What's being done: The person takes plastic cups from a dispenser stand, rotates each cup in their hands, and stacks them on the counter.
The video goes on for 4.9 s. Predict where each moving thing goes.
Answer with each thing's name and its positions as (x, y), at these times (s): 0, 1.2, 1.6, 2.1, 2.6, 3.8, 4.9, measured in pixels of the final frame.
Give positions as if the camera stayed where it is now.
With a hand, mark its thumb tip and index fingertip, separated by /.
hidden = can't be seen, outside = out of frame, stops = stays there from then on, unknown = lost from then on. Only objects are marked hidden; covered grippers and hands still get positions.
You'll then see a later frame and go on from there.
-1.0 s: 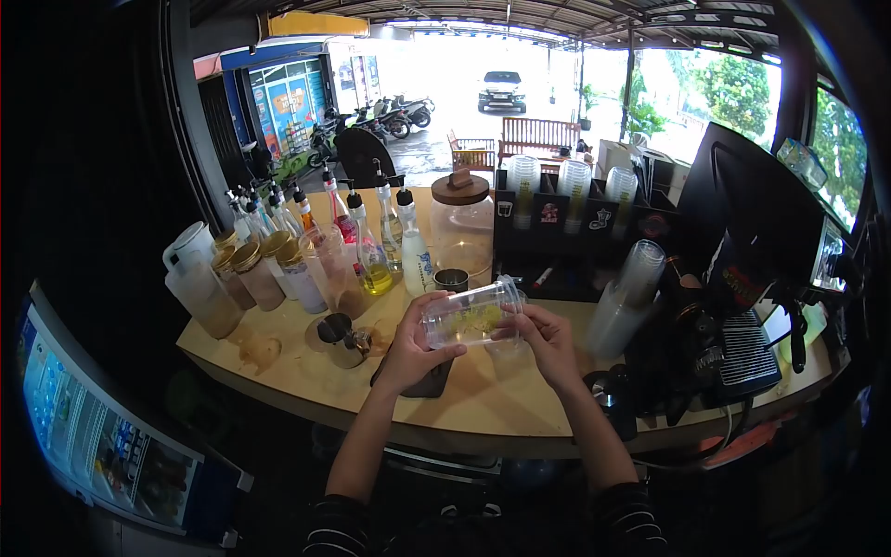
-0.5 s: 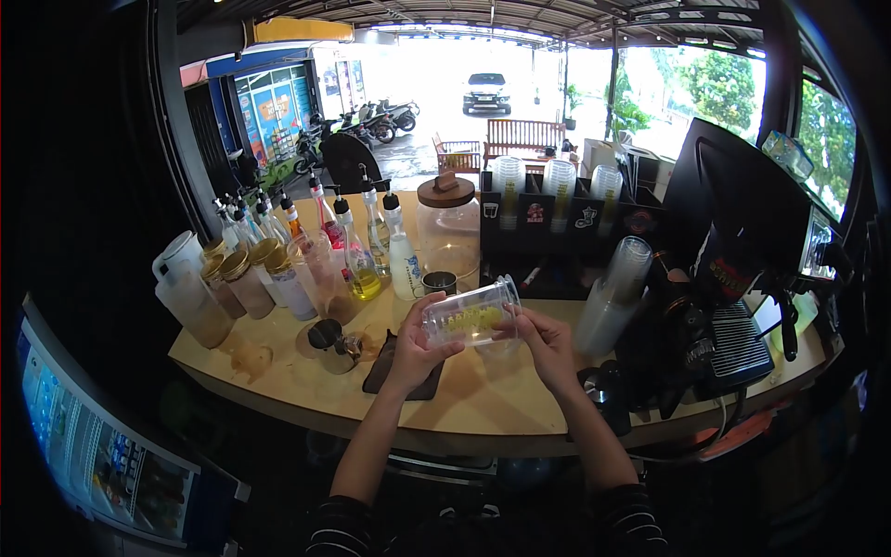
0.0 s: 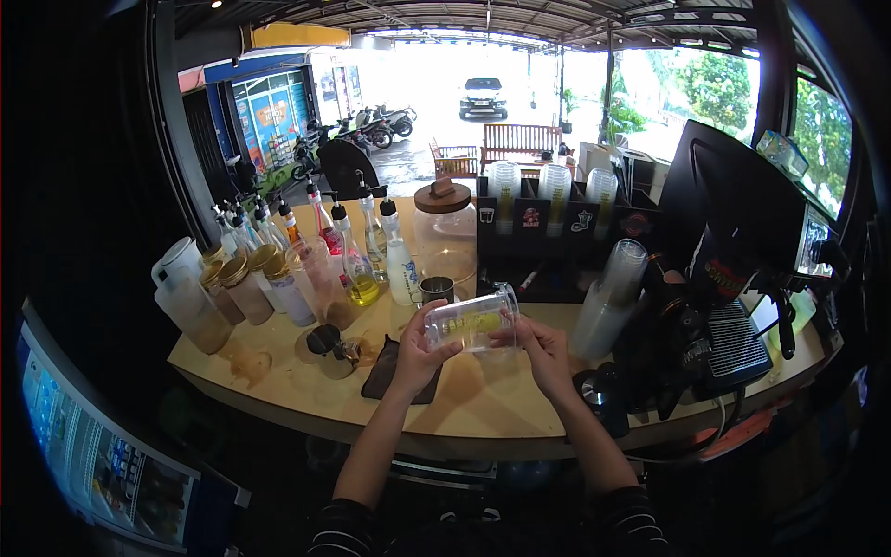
clear plastic cup with yellow logo: (472, 322) (465, 303) (497, 292) (520, 162) (506, 167) (505, 178) (500, 180)
left hand: (463, 344)/(445, 302) (479, 319)/(452, 286) (510, 325)/(490, 263) (504, 233)/(477, 194) (504, 234)/(487, 192) (504, 248)/(483, 209) (496, 355)/(473, 316)
right hand: (519, 322)/(501, 313) (489, 358)/(484, 341) (488, 320)/(508, 255) (519, 172)/(540, 124) (494, 161)/(504, 130) (490, 192)/(500, 156) (500, 330)/(505, 313)

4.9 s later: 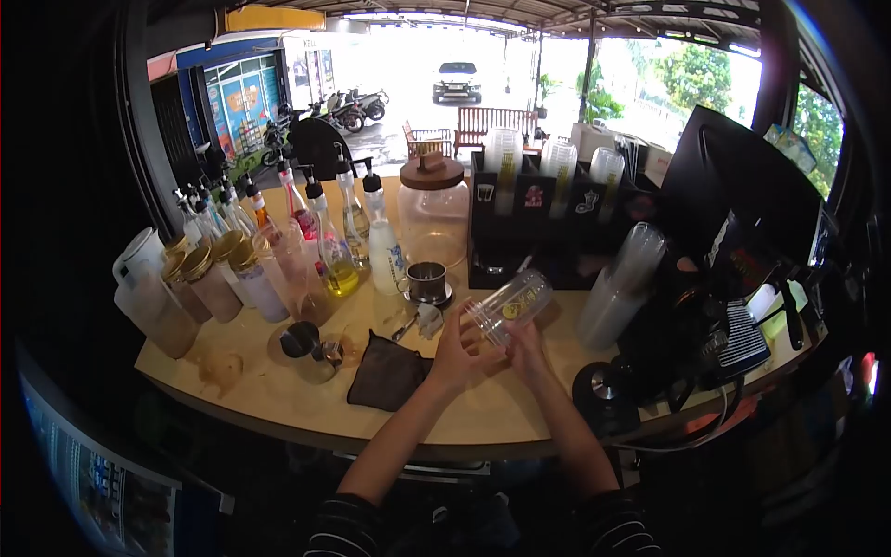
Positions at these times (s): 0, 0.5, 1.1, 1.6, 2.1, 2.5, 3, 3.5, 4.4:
clear plastic cup with yellow logo: (511, 306) (511, 307) (575, 273) (524, 331) (429, 346) (427, 343) (445, 345) (444, 348) (446, 307)
left hand: (504, 353)/(473, 307) (503, 356)/(473, 299) (505, 364)/(472, 321) (489, 327)/(480, 263) (426, 378)/(398, 316) (423, 378)/(391, 320) (436, 376)/(418, 314) (436, 379)/(420, 317) (462, 343)/(424, 277)
right hand: (505, 322)/(507, 303) (491, 339)/(507, 305) (555, 315)/(589, 278) (592, 328)/(523, 323) (487, 344)/(461, 342) (483, 326)/(463, 327) (499, 324)/(479, 324) (496, 328)/(477, 329) (477, 354)/(508, 279)

